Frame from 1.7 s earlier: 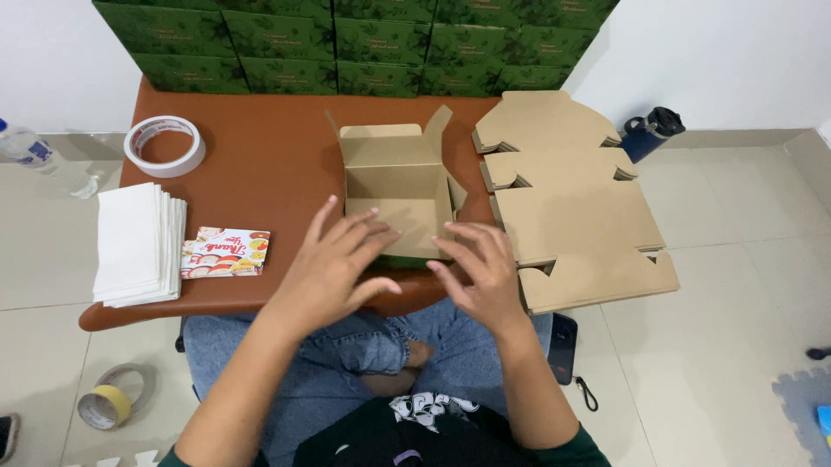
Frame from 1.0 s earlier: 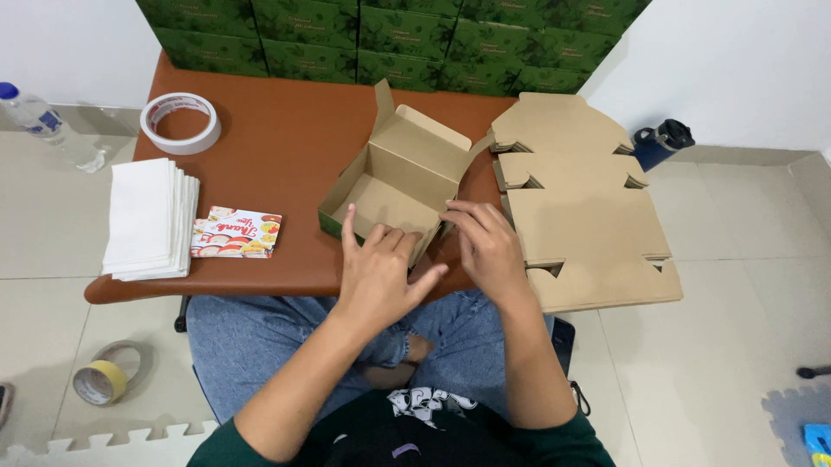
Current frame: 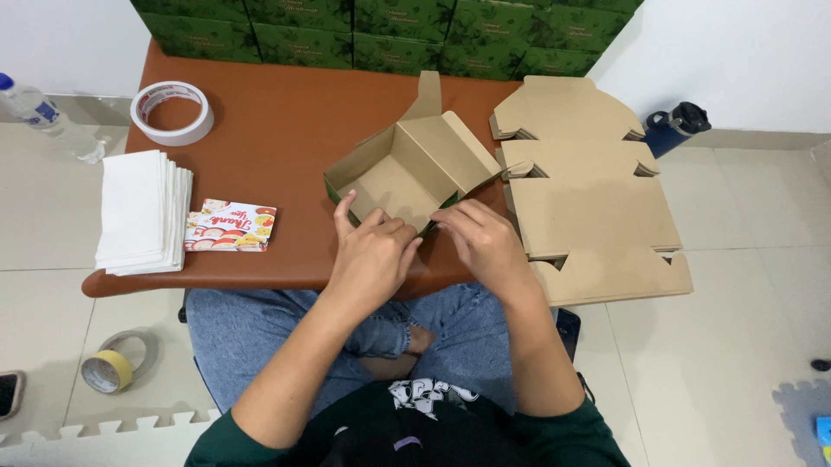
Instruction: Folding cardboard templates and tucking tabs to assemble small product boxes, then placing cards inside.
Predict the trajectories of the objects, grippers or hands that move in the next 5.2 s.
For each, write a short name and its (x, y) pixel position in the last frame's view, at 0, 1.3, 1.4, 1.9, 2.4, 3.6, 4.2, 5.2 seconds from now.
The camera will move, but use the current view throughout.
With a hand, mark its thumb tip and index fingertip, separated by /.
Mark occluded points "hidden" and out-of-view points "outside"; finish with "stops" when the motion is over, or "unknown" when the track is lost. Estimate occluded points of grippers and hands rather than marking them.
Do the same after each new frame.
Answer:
Thank You card: (239, 221) (239, 221) (239, 221) (241, 207) (240, 199) (397, 228) (412, 194) (232, 216)
left hand: (417, 239)/(410, 237) (383, 249)/(396, 230) (324, 259)/(326, 230) (249, 264)/(226, 239) (249, 263)/(229, 236) (365, 222)/(360, 234) (393, 178)/(395, 166) (191, 226)/(186, 196)
right hand: (447, 218)/(434, 219) (415, 232)/(420, 208) (386, 236)/(382, 220) (242, 216)/(245, 199) (246, 199)/(243, 198) (406, 249)/(415, 189) (430, 222)/(428, 175) (250, 239)/(236, 199)

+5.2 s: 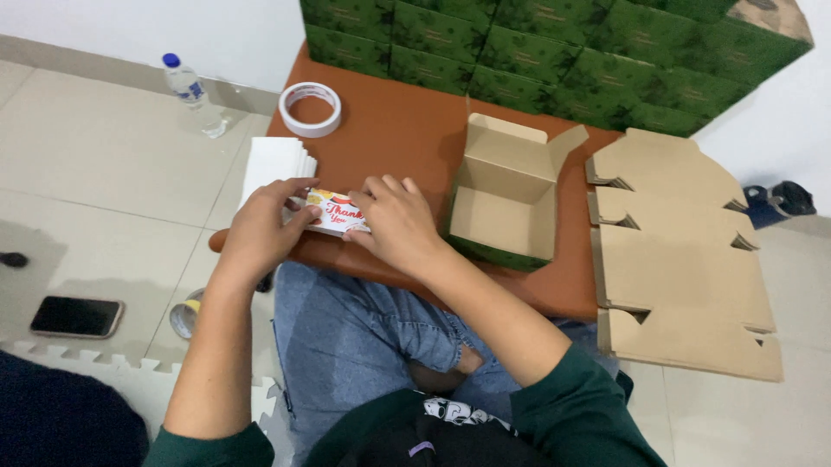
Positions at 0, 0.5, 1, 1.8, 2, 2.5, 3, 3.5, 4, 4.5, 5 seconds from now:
green and kraft cardboard box: (504, 208) (504, 208) (504, 208) (504, 208) (504, 208) (504, 208) (511, 193) (526, 214) (527, 231) (530, 222) (524, 217)
Thank You card: (338, 211) (336, 210) (407, 189) (479, 226) (481, 224) (483, 228) (483, 228) (483, 228) (483, 228) hidden hidden
left hand: (314, 214)/(315, 187) (319, 229)/(315, 190) (374, 211)/(377, 165) (457, 208)/(463, 210) (456, 210)/(463, 208) (453, 79)/(439, 87) (479, 69)/(492, 82) (499, 188)/(489, 136) (472, 208)/(472, 186) (487, 247)/(499, 210) (487, 246)/(501, 225)
right hand: (355, 236)/(352, 198) (353, 231)/(347, 195) (425, 218)/(422, 175) (506, 229)/(510, 211) (503, 219)/(513, 212) (652, 103)/(635, 100) (597, 107)/(580, 105) (588, 188)/(605, 175) (583, 227)/(612, 223) (562, 261)/(577, 230) (564, 250)/(566, 235)

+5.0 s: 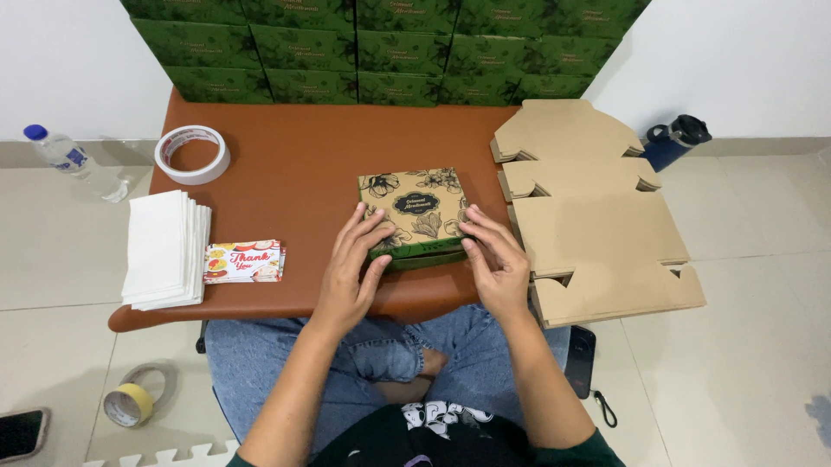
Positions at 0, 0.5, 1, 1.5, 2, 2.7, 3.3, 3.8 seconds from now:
green and kraft cardboard box: (414, 218) (414, 207) (414, 191) (548, 137) outside outside outside hidden
left hand: (388, 255)/(395, 230) (388, 249)/(394, 224) (369, 252)/(351, 209) (473, 196)/(473, 145) outside outside (480, 178)/(471, 168) (442, 272)/(442, 232)
right hand: (464, 238)/(460, 224) (460, 240)/(461, 233) (451, 248)/(474, 209) (571, 211)/(608, 168) (694, 41)/outside outside (524, 190)/(524, 145) (448, 284)/(451, 246)

